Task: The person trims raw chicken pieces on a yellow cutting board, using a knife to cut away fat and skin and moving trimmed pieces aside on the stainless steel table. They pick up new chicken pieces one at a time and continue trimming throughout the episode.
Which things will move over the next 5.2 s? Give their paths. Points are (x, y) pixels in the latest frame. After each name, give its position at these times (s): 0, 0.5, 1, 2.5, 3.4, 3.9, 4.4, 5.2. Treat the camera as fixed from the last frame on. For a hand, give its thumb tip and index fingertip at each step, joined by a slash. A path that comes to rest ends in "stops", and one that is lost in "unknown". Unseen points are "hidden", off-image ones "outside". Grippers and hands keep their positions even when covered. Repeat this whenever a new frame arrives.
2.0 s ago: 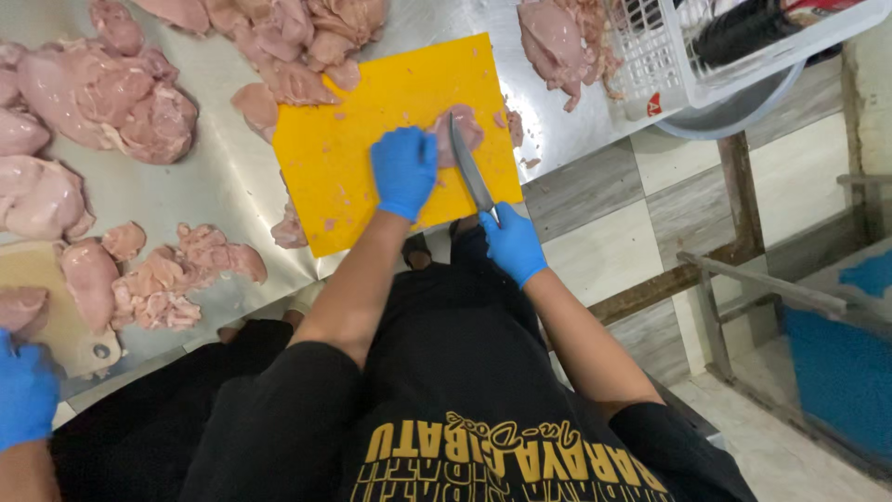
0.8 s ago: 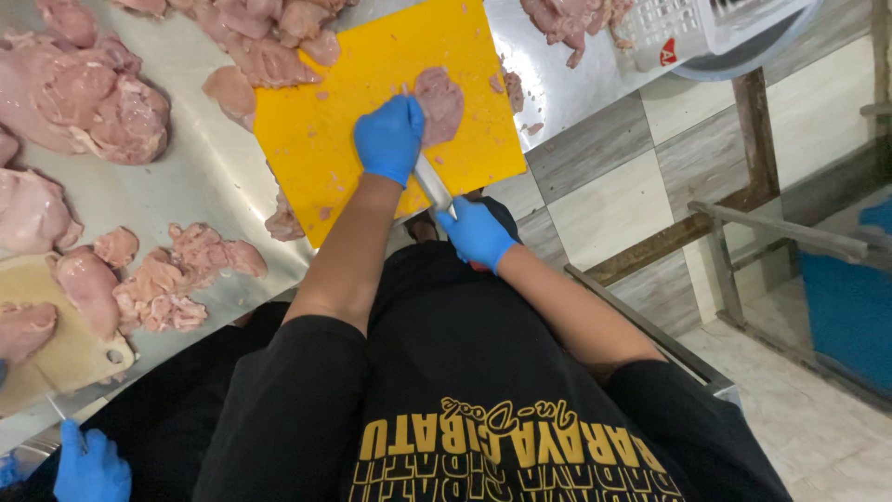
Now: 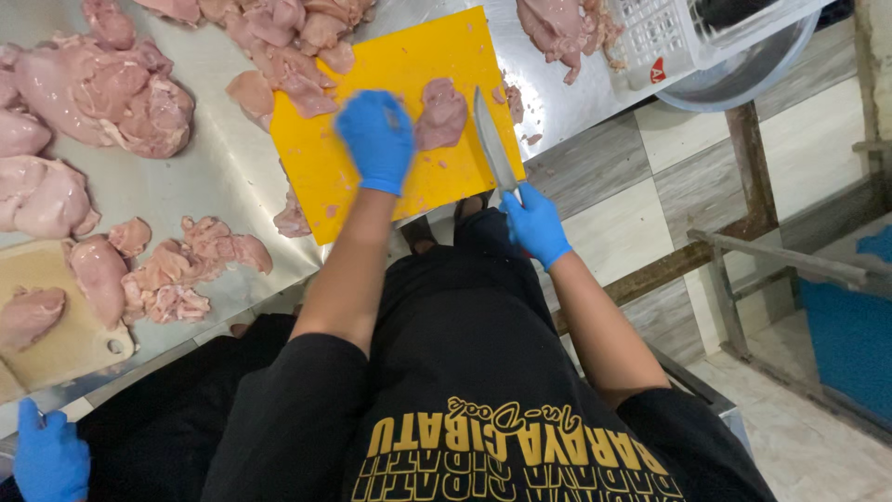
kitchen knife: (495, 151) (487, 123) (549, 103) (450, 159) (478, 232) (534, 208) (568, 222) (507, 165)
small raw chicken piece: (440, 114) (438, 111) (482, 143) (466, 144) (461, 148) (461, 148) (446, 67) hidden
left hand: (394, 103)/(388, 103) (451, 125)/(424, 124) (469, 147)/(477, 114) (448, 133)/(437, 142) (435, 179)/(420, 165) (406, 93)/(382, 56) (452, 56)/(441, 51) (558, 36)/(567, 17)
right hand: (505, 195)/(506, 206) (506, 169)/(514, 177) (557, 151)/(555, 163) (450, 200)/(463, 201) (498, 263)/(511, 261) (547, 249)/(561, 248) (578, 257)/(590, 267) (521, 180)/(526, 172)

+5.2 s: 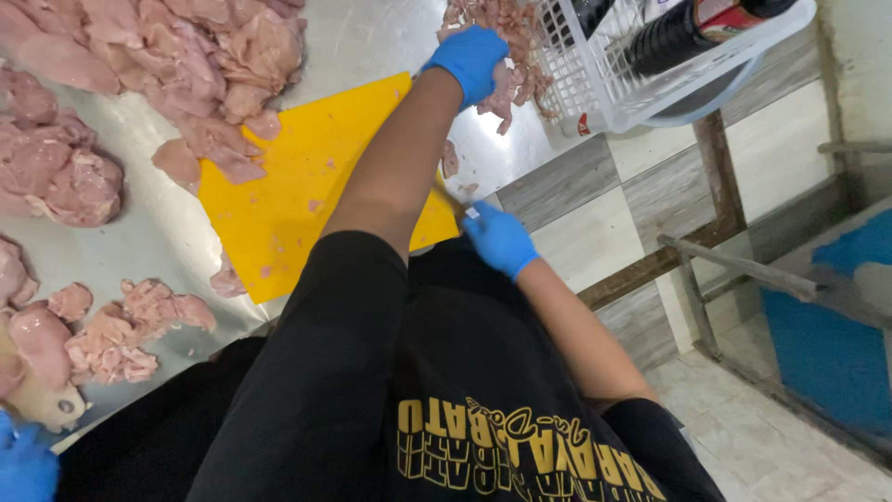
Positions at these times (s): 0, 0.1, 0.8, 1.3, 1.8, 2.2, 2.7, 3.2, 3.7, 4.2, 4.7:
kitchen knife: (454, 204) (488, 168) (495, 126) (435, 124) (448, 116) (432, 142) (479, 199) (475, 201) (472, 200) (456, 190) (421, 207)
raw chicken breast fillet: (495, 81) (491, 82) (389, 119) (400, 194) (425, 190) (394, 172) (409, 174) (407, 179) (403, 180) (400, 172) (403, 169)
left hand: (496, 80)/(504, 59) (483, 89)/(491, 63) (366, 87)/(388, 72) (402, 200)/(398, 182) (403, 201)/(402, 195) (427, 252)/(424, 252) (402, 181)/(392, 163) (402, 175)/(387, 160) (407, 186)/(396, 165) (365, 197)/(358, 193) (371, 173)/(362, 177)
right hand: (468, 219)/(474, 209) (495, 209)/(503, 205) (499, 178)/(502, 181) (409, 202)/(419, 183) (431, 184)/(445, 161) (446, 197)/(461, 179) (470, 247)/(483, 247) (471, 252)/(483, 251) (472, 247)/(483, 251) (455, 235)/(464, 239) (429, 255)/(438, 258)

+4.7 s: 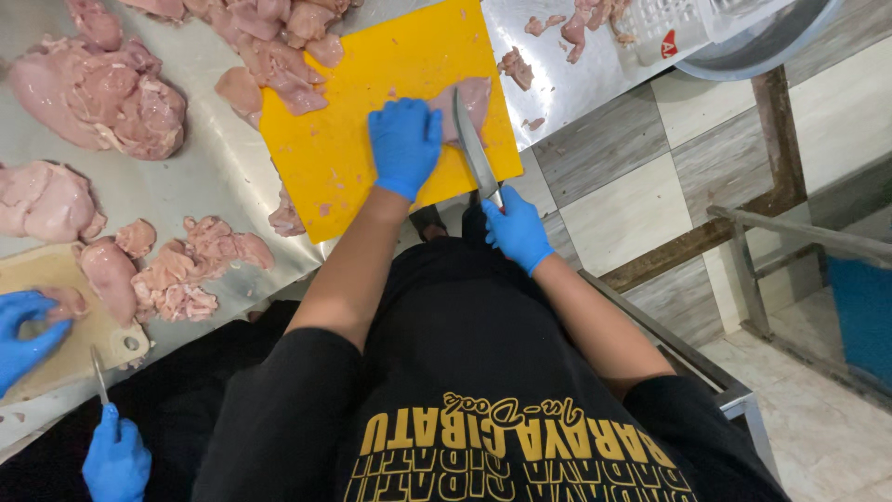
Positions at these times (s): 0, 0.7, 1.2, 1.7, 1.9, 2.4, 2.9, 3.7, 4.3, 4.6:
kitchen knife: (475, 153) (453, 151) (432, 151) (427, 153) (422, 156) (437, 149) (446, 154) (449, 170) (452, 164) (515, 139)
small chicken offcut: hidden hidden hidden hidden hidden (416, 145) (418, 148) (401, 171) hidden hidden
left hand: (428, 113)/(416, 119) (430, 109)/(420, 121) (420, 119)/(410, 134) (415, 115)/(408, 130) (423, 127)/(403, 133) (403, 153)/(397, 163) (409, 159)/(398, 160) (404, 160)/(405, 169) (355, 55)/(352, 54) (464, 135)/(443, 112)
right hand: (483, 204)/(490, 209) (453, 196)/(462, 196) (438, 199)/(454, 193) (435, 205)/(453, 196) (432, 223)/(455, 205) (464, 212)/(473, 196) (476, 207)/(487, 196) (481, 219)/(495, 205) (477, 212)/(488, 210) (516, 196)/(516, 204)

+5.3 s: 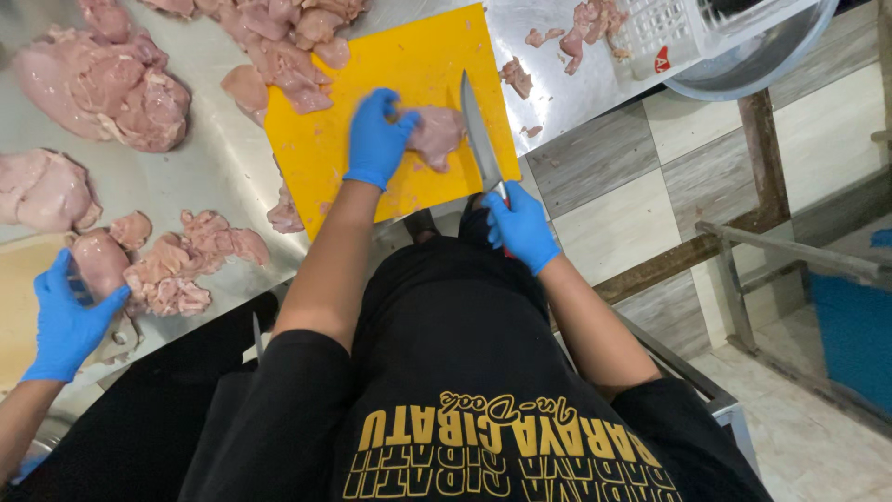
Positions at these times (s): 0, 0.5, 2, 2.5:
kitchen knife: (481, 142) (487, 150) (463, 163) (460, 160)
raw chicken breast fillet: (433, 134) (445, 137) (447, 115) (448, 125)
left hand: (408, 115)/(390, 108) (445, 143)/(437, 124) (425, 118)/(412, 131) (425, 122)/(415, 127)

